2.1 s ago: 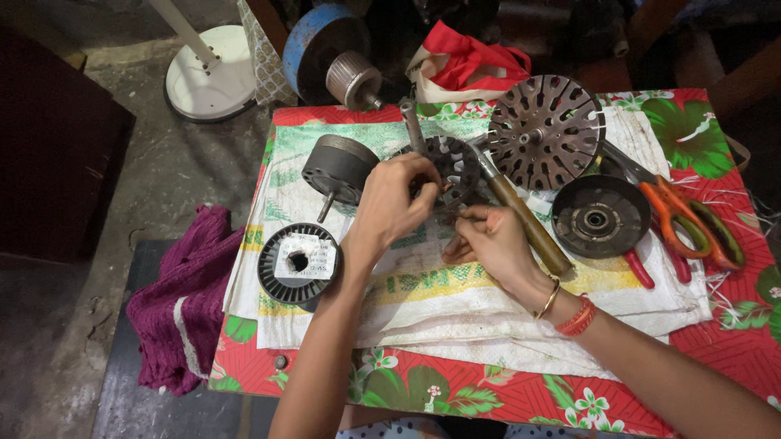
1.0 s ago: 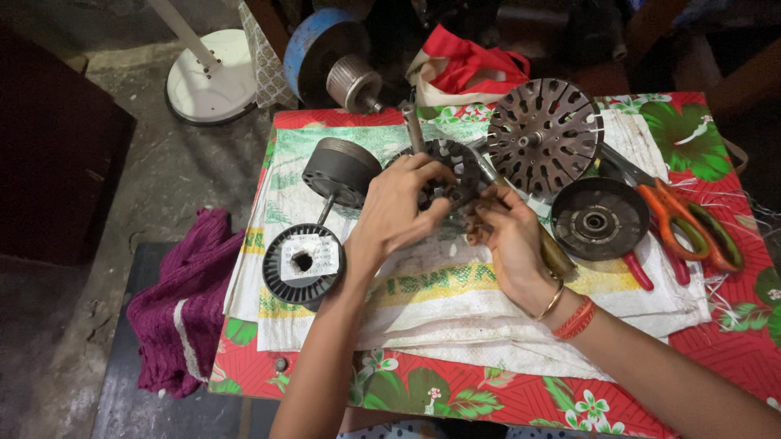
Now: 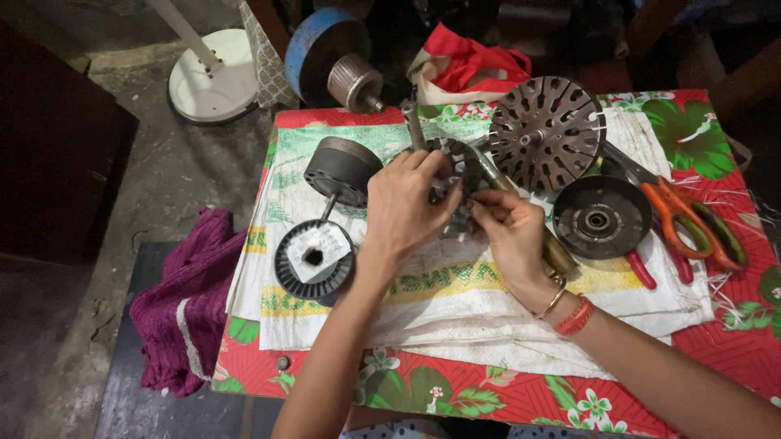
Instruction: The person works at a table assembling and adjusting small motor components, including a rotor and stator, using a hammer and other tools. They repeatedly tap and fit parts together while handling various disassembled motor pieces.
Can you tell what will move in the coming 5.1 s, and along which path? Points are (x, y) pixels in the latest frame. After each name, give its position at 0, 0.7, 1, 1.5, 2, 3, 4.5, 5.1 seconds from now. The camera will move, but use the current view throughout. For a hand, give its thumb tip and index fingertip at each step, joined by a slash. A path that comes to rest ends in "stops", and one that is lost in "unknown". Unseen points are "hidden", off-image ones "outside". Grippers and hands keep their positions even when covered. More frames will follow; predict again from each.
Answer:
left hand: (456, 185)/(444, 173) (453, 181)/(458, 170) (452, 181)/(454, 167) (435, 167)/(434, 155) (432, 170)/(428, 162) (449, 186)/(438, 184) (442, 188)/(451, 170) (441, 190)/(453, 168)
right hand: (474, 207)/(471, 195) (480, 198)/(478, 190) (478, 200)/(476, 193) (476, 200)/(477, 194) (478, 202)/(477, 193) (454, 237)/(449, 198) (459, 229)/(454, 219) (463, 225)/(457, 208)

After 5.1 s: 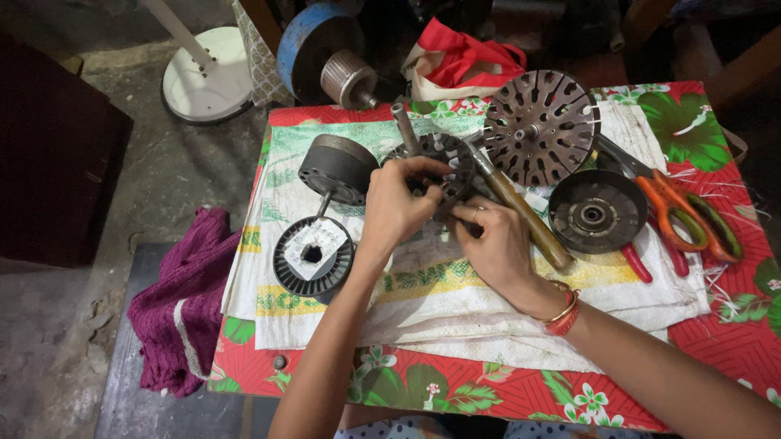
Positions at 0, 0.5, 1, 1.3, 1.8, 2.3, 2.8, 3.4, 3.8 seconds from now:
black spool of copper wire: (316, 261) (316, 261) (316, 261) (330, 264) (357, 267) (313, 223) (317, 313) (156, 301) (312, 282)
left hand: (432, 187)/(444, 165) (444, 200)/(447, 166) (430, 245)/(414, 175) (344, 268)/(333, 201) (347, 252)/(354, 183) (301, 228)/(268, 205) (301, 297)/(325, 227) (209, 266)/(206, 198) (315, 292)/(313, 227)

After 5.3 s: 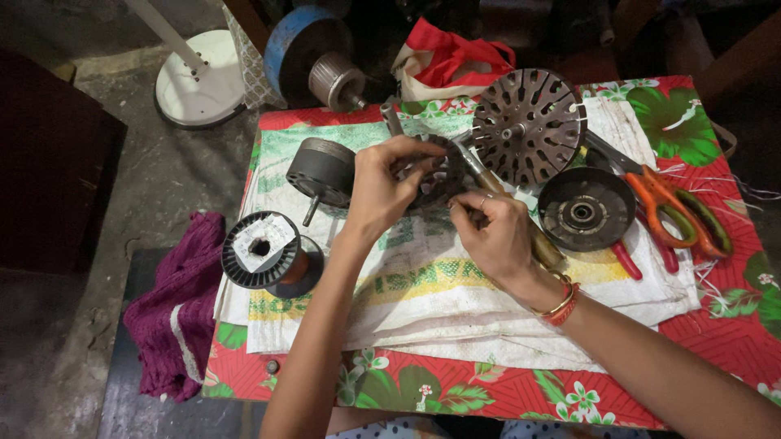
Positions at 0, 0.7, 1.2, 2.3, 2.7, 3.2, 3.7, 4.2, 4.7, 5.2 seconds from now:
left hand: (427, 165)/(438, 150) (427, 166)/(434, 149) (420, 166)/(428, 152) (399, 150)/(402, 144) (418, 165)/(425, 157) (403, 155)/(407, 148) (425, 166)/(434, 159) (425, 165)/(430, 153) (427, 173)/(434, 157) (425, 176)/(433, 161)
right hand: (455, 205)/(454, 201) (466, 196)/(465, 189) (462, 196)/(464, 187) (445, 218)/(446, 170) (435, 244)/(444, 165) (438, 240)/(439, 165) (433, 239)/(433, 169) (438, 237)/(426, 195) (449, 232)/(430, 201) (447, 232)/(436, 214)

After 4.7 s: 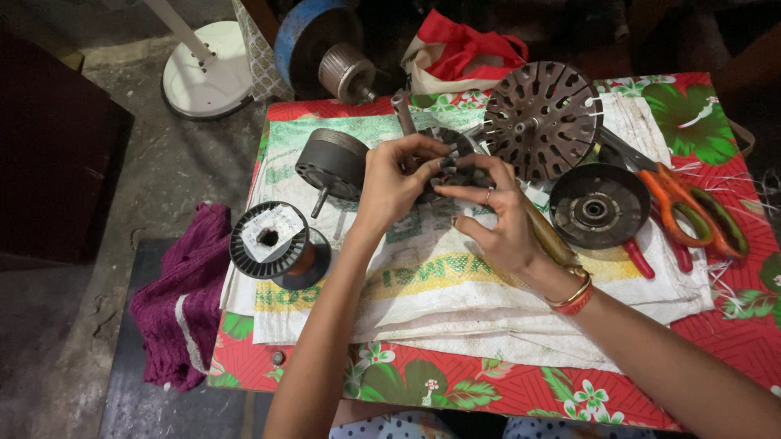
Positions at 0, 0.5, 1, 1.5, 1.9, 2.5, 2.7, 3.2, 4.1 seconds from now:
left hand: (438, 164)/(446, 149) (436, 168)/(444, 153) (435, 188)/(445, 157) (434, 189)/(445, 158) (430, 187)/(446, 163) (439, 196)/(445, 177) (452, 216)/(435, 193) (467, 211)/(460, 193) (441, 156)/(437, 151)
right hand: (459, 225)/(440, 193) (456, 225)/(446, 206) (449, 225)/(442, 214) (453, 223)/(451, 212) (466, 206)/(463, 194) (479, 192)/(475, 180) (479, 189)/(476, 177) (482, 188)/(480, 173) (478, 189)/(473, 172)

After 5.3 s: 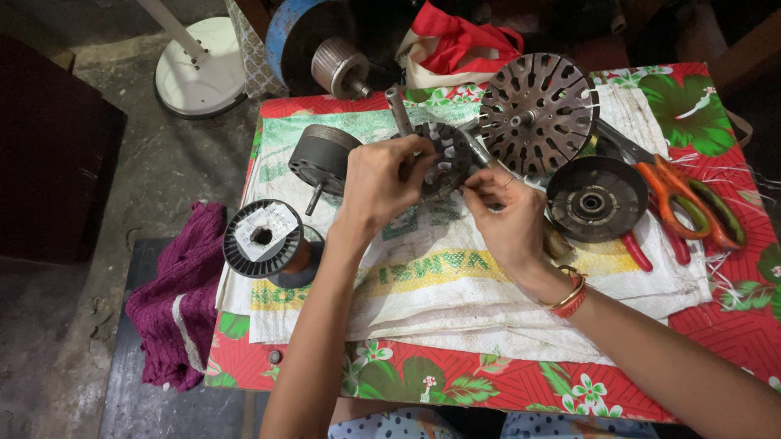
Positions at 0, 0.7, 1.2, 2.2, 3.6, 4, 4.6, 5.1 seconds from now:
left hand: (430, 162)/(432, 151) (412, 152)/(411, 144) (399, 153)/(397, 146) (419, 201)/(421, 199) (439, 184)/(430, 173) (432, 190)/(436, 173) stops
right hand: (468, 192)/(469, 184) (463, 191)/(471, 187) (462, 195)/(464, 161) (443, 210)/(443, 167) (440, 213)/(437, 203) (436, 220)/(435, 210) (432, 229)/(435, 220) (438, 232)/(444, 226)

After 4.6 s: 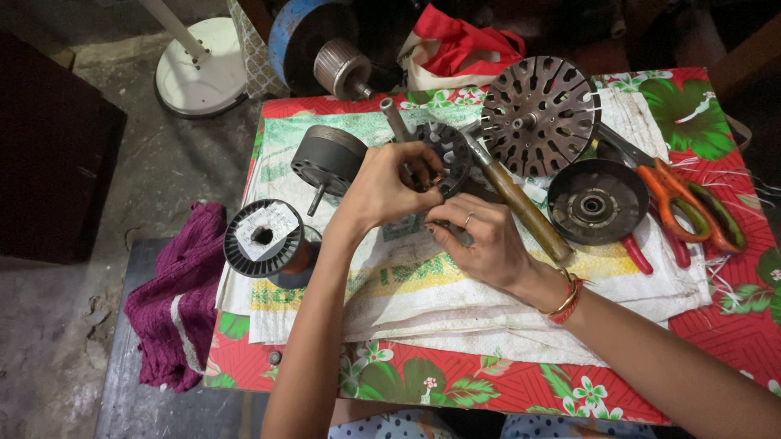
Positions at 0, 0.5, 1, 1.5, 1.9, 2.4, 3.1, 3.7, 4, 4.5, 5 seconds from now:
left hand: (433, 197)/(434, 175) (433, 192)/(437, 172) (432, 188)/(436, 172) (427, 187)/(439, 167) (425, 181)/(441, 166) (421, 182)/(440, 167) (452, 228)/(444, 174) (448, 192)/(447, 178) (428, 163)/(428, 153) (411, 144)/(405, 140) (415, 149)/(412, 145)
right hand: (432, 229)/(435, 221) (438, 232)/(444, 226) (447, 210)/(449, 206) (454, 211)/(452, 205) (452, 214)/(453, 209) (467, 195)/(467, 184) (476, 187)/(480, 182) (476, 185)/(479, 176) (475, 183)/(480, 176) (471, 187)/(473, 174) (442, 212)/(442, 166)

